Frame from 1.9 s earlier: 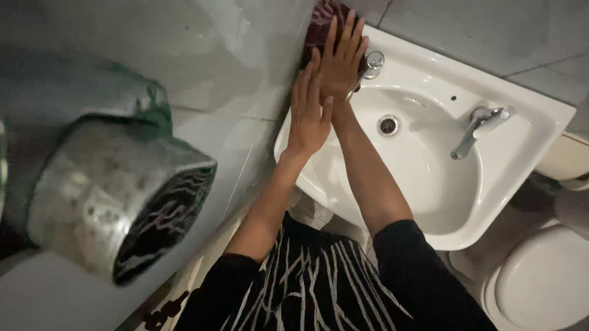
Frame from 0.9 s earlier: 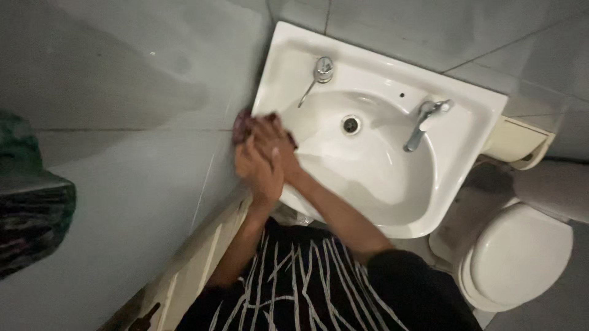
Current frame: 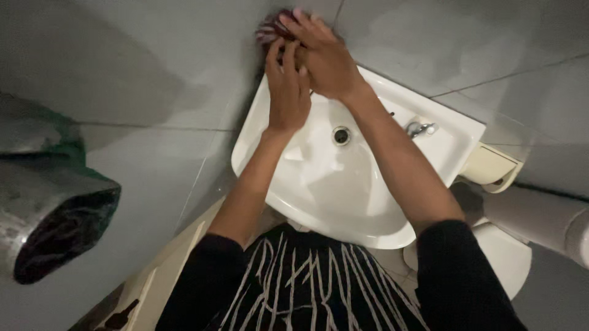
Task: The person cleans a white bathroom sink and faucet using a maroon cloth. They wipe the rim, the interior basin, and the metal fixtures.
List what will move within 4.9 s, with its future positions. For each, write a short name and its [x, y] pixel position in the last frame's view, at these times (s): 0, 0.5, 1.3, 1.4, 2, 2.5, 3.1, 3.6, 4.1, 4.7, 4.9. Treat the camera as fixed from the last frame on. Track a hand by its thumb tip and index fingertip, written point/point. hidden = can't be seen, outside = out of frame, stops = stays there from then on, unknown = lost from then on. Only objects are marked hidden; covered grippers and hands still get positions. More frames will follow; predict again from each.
maroon patterned cloth: [283, 32] [300, 54] [387, 96] [374, 93] [398, 101] [423, 117] [422, 110] [438, 151] [387, 160] [380, 153] [373, 150]
left hand: [305, 70]/[295, 44] [318, 70]/[318, 64] [385, 118]/[390, 96] [372, 113]/[375, 92] [392, 114]/[397, 90] [400, 119]/[408, 104] [397, 115]/[407, 105] [422, 114]/[431, 110] [374, 131]/[371, 127] [380, 126]/[376, 125] [373, 128]/[368, 129]
right hand: [299, 67]/[289, 46] [320, 81]/[320, 79] [390, 118]/[398, 109] [378, 116]/[382, 106] [416, 110]/[408, 104] [424, 157]/[427, 145] [416, 141]/[426, 120] [437, 174]/[438, 155] [419, 159]/[416, 158] [401, 157]/[398, 156] [402, 145]/[400, 148]

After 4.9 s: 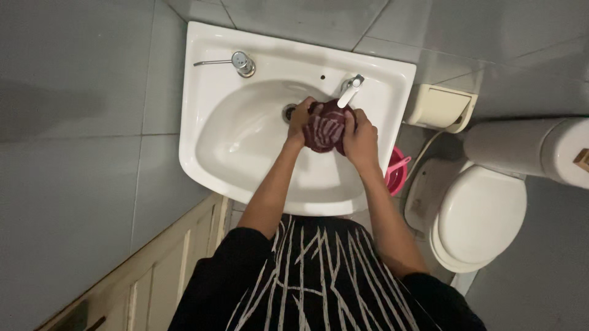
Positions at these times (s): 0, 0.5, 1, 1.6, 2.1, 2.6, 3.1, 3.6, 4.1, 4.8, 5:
maroon patterned cloth: [326, 127] [327, 127] [327, 128] [326, 127] [321, 130] [325, 129] [333, 128] [334, 132] [332, 130] [333, 131] [340, 128]
left hand: [322, 104]/[319, 105] [323, 105]/[320, 105] [325, 111]/[324, 109] [325, 104]/[320, 104] [317, 112]/[315, 112] [323, 110]/[322, 110] [330, 109]/[329, 105] [330, 108]/[330, 106] [330, 101]/[329, 100] [334, 109]/[330, 110] [341, 100]/[337, 98]
right hand: [350, 116]/[350, 118] [349, 115]/[348, 122] [349, 111]/[346, 119] [348, 113]/[342, 126] [345, 108]/[336, 123] [348, 110]/[339, 125] [351, 115]/[345, 126] [349, 120]/[337, 129] [346, 122]/[336, 130] [356, 111]/[347, 123] [350, 126]/[341, 133]

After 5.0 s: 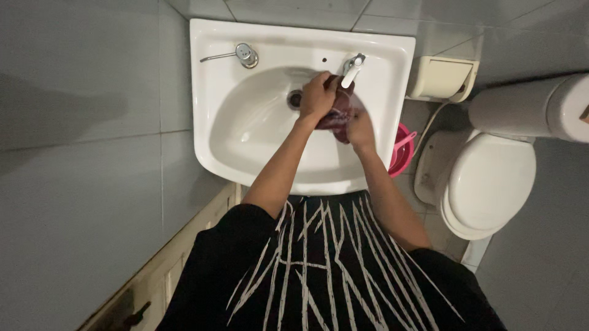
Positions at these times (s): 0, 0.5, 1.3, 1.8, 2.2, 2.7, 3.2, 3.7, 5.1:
left hand: [337, 81]/[333, 80] [332, 85]/[330, 84] [340, 92]/[338, 87] [342, 88]/[340, 87] [345, 86]/[341, 86] [337, 95]/[334, 92] [337, 97]/[333, 94] [336, 97]/[333, 95] [343, 86]/[339, 85]
right hand: [349, 107]/[341, 116] [353, 99]/[345, 110] [359, 102]/[350, 113] [358, 102]/[348, 107] [362, 106]/[356, 111] [362, 94]/[360, 105] [361, 97]/[360, 105] [360, 97]/[360, 107] [354, 111]/[354, 118]

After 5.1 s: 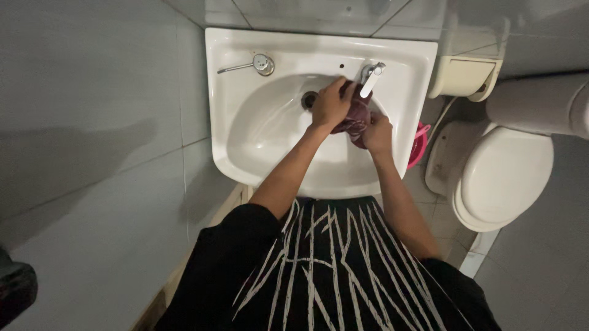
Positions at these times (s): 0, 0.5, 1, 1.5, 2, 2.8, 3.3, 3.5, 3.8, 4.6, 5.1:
maroon patterned cloth: [356, 118] [345, 118] [356, 112] [358, 116] [355, 114] [348, 110] [358, 113] [346, 118] [343, 117] [353, 115] [337, 121]
left hand: [354, 85]/[350, 84] [339, 97]/[334, 97] [350, 84]/[345, 84] [357, 83]/[352, 84] [348, 86]/[344, 88] [338, 84]/[332, 86] [352, 87]/[349, 85] [338, 97]/[333, 99] [332, 100]/[330, 103] [353, 83]/[349, 84] [327, 100]/[324, 100]
right hand: [365, 110]/[365, 117] [370, 93]/[367, 103] [373, 102]/[369, 105] [369, 107]/[365, 116] [371, 102]/[368, 107] [371, 99]/[364, 108] [374, 105]/[369, 112] [373, 94]/[368, 107] [369, 91]/[364, 102] [367, 111]/[358, 120] [364, 92]/[359, 103]

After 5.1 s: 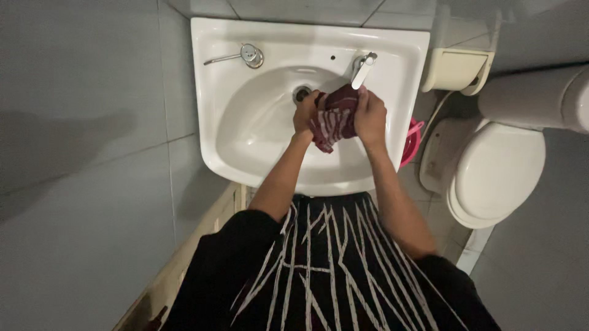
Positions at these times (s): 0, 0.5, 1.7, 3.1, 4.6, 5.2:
maroon patterned cloth: [335, 116] [341, 117] [352, 133] [346, 124] [322, 86] [333, 92]
left hand: [325, 94]/[322, 94] [332, 97]/[328, 98] [328, 90]/[326, 95] [315, 80]/[313, 82] [298, 33]/[296, 26] [301, 45]/[298, 40]
right hand: [363, 87]/[358, 99] [360, 105]/[354, 113] [382, 113]/[371, 128] [379, 111]/[371, 111] [365, 88]/[358, 87] [380, 79]/[386, 73]

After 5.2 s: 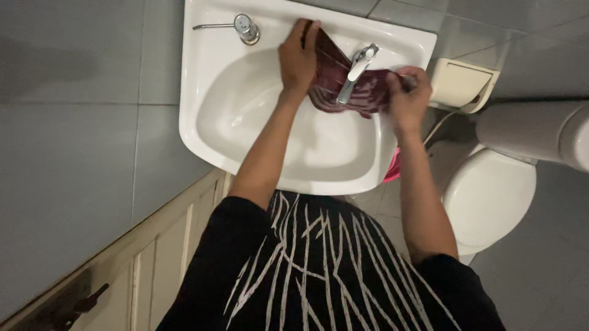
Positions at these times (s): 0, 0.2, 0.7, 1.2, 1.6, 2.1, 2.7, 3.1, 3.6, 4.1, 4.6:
maroon patterned cloth: [344, 83] [348, 79] [333, 75] [378, 114] [385, 87] [367, 67] [374, 85] [376, 126] [396, 84] [398, 63] [392, 130]
left hand: [319, 27]/[315, 22] [328, 43]/[317, 28] [311, 77]/[327, 50] [348, 119]/[364, 90] [348, 114]/[346, 104] [352, 80]/[352, 64] [342, 87]/[338, 75] [362, 135]/[355, 118] [387, 109]/[390, 82] [389, 86]/[391, 61] [380, 150]/[382, 133]
right hand: [393, 75]/[399, 70] [383, 82]/[384, 71] [359, 105]/[357, 87] [406, 121]/[396, 95] [414, 90]/[415, 61] [368, 48]/[379, 16] [385, 79]/[401, 46] [384, 130]/[393, 99] [414, 76]/[449, 46] [400, 54]/[434, 39] [388, 122]/[409, 117]

